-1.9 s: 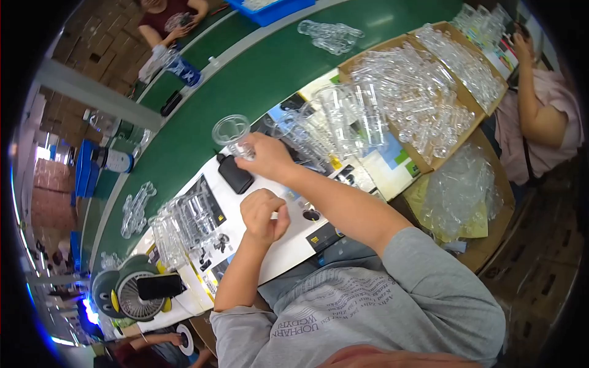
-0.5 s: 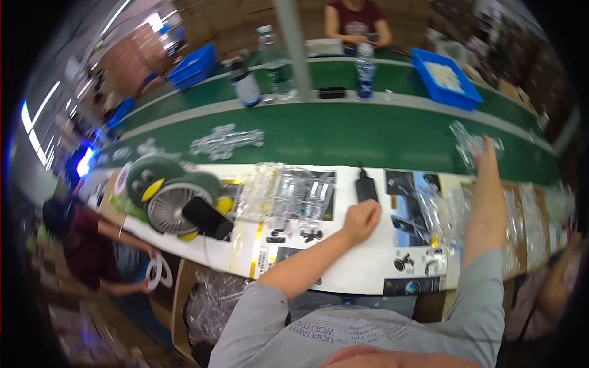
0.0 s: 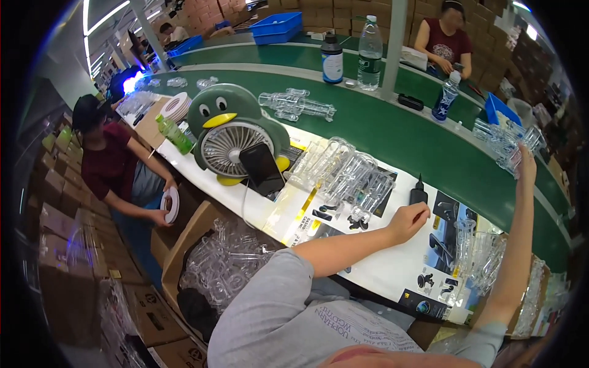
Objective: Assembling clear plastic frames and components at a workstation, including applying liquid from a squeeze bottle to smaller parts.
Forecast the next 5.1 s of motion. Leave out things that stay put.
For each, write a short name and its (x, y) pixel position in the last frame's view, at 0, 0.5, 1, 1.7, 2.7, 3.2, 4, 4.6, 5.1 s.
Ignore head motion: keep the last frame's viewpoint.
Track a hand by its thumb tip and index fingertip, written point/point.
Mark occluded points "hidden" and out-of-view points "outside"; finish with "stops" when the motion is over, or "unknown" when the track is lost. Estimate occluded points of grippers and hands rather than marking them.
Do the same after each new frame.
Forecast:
clear plastic nutcracker body: (502, 143) (427, 180) (374, 160) (386, 171) (392, 172) (402, 163) (417, 160) (420, 162) (423, 161)
clear plastic legs piece with round rim: (528, 143) (429, 218) (410, 227) (401, 239) (403, 237) (405, 231) (410, 227) stops
left hand: (427, 213)/(425, 216) (408, 168)/(429, 177) (345, 132)/(373, 125) (358, 142)/(387, 134) (366, 143)/(393, 135) (377, 145)/(402, 147) (414, 188)/(410, 159) (417, 190)/(408, 158) (419, 190)/(413, 159)
right hand: (519, 143)/(517, 145) (419, 220)/(433, 204) (395, 245)/(406, 217) (399, 236)/(390, 230) (401, 235)/(394, 226) (404, 232)/(403, 218) (408, 226)/(411, 212) stops

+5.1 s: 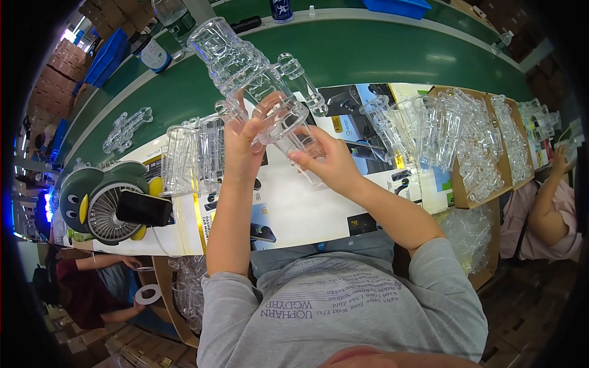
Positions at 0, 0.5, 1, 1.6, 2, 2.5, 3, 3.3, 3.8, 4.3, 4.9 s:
clear plastic nutcracker body: (251, 81) (259, 78) (256, 80) (257, 84) (259, 84) (251, 83) (258, 80) (244, 103) (236, 153) (227, 162) (250, 67)
clear plastic legs piece with round rim: (303, 153) (307, 153) (306, 157) (306, 160) (306, 160) (304, 160) (307, 155) (301, 162) (309, 165) (314, 166) (317, 71)
left hand: (258, 121)/(248, 85) (266, 120)/(255, 87) (263, 122)/(254, 86) (266, 119)/(261, 91) (269, 122)/(260, 93) (263, 123)/(256, 90) (269, 122)/(265, 90) (170, 138)/(191, 65) (208, 145)/(155, 75) (206, 195)/(150, 87) (71, 189)/(61, 179)
right hand: (293, 158)/(296, 135) (297, 151)/(297, 136) (296, 164)/(296, 136) (294, 167)/(296, 136) (293, 166)/(295, 137) (292, 167)/(295, 135) (293, 164)/(302, 141) (295, 195)/(289, 156) (294, 186)/(297, 143) (295, 176)/(302, 146) (324, 87)/(325, 54)

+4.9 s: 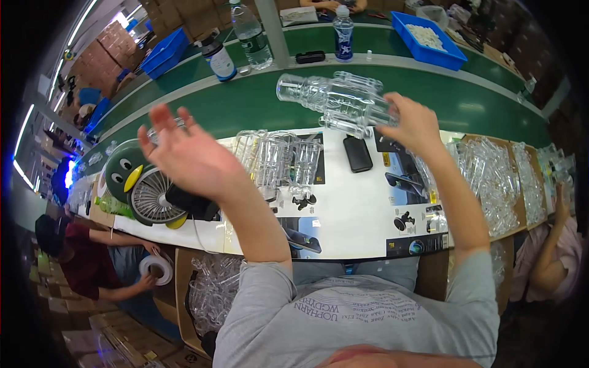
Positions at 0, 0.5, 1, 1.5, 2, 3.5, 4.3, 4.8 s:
clear plastic nutcracker body: (329, 98) (349, 93) (347, 94) (333, 96) stops
clear plastic legs piece with round rim: (383, 112) (391, 92) (388, 96) (381, 97) stops
black squeeze bottle: (357, 154) (357, 154) (357, 154) (359, 155) (386, 141) (408, 153) stops
clear plastic legs piece with round rim: (307, 161) (307, 161) (307, 161) (310, 151) (311, 146) (335, 155) (335, 156) hidden
left hand: (157, 142)/(143, 130) (136, 173)/(123, 160) (241, 113)/(242, 100) (317, 159)/(307, 153) (325, 163)/(320, 155) (347, 162)/(334, 142) (347, 162)/(335, 142) unknown
right hand: (384, 126)/(388, 99) (391, 105)/(388, 84) (378, 109)/(361, 100) (361, 149)/(351, 147) (374, 144)/(389, 120) (407, 149)/(401, 138) stops

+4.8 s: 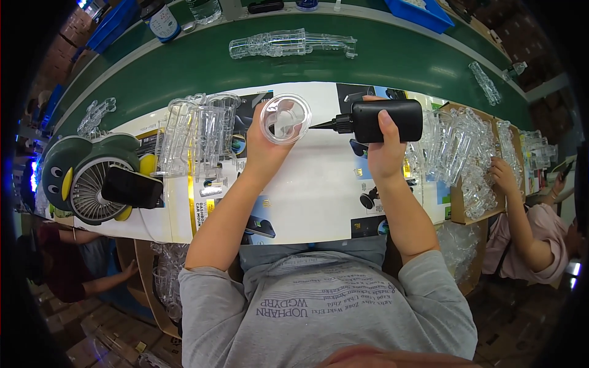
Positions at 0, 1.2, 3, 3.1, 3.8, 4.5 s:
black squeeze bottle: (384, 121) (391, 117) (399, 115) (399, 115) (402, 114) hidden

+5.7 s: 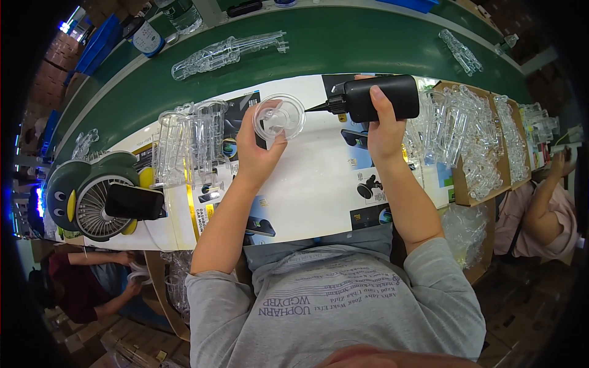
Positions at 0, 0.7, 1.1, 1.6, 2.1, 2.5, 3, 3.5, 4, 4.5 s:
clear plastic legs piece with round rim: (279, 119) (279, 119) (279, 119) (279, 122) (278, 125) (279, 128) (279, 134) (278, 139) (279, 149) (281, 160)
left hand: (282, 132)/(271, 104) (279, 132)/(266, 105) (279, 131)/(268, 104) (276, 135)/(263, 106) (271, 135)/(271, 105) (268, 134)/(274, 105) (268, 137)/(274, 111) (268, 140)/(276, 118) (271, 151)/(282, 129) (272, 159)/(282, 142)
right hand: (372, 91)/(374, 77) (373, 91)/(370, 78) (373, 91)/(369, 76) (374, 92)/(368, 79) (380, 89)/(375, 75) (383, 88)/(373, 75) (382, 86)/(370, 76) (381, 86)/(370, 76) (379, 90)/(367, 78) (378, 91)/(363, 81)

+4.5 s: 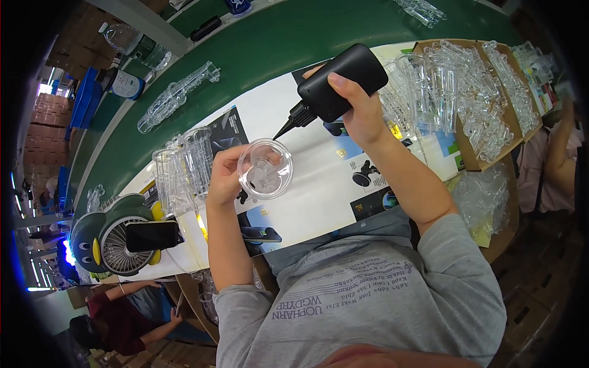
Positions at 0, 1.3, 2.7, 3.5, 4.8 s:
black squeeze bottle: (340, 85) (337, 91) (331, 104) (331, 103) (294, 104)
clear plastic legs piece with round rim: (265, 170) (274, 183) (284, 197) (286, 196) (232, 135)
left hand: (253, 172)/(264, 151) (262, 180)/(276, 161) (273, 189)/(287, 181) (275, 189)/(289, 181) (214, 131)/(223, 113)
right hand: (334, 77)/(317, 71) (331, 85)/(314, 79) (323, 108)/(306, 87) (321, 106)/(309, 93) (314, 109)/(284, 92)

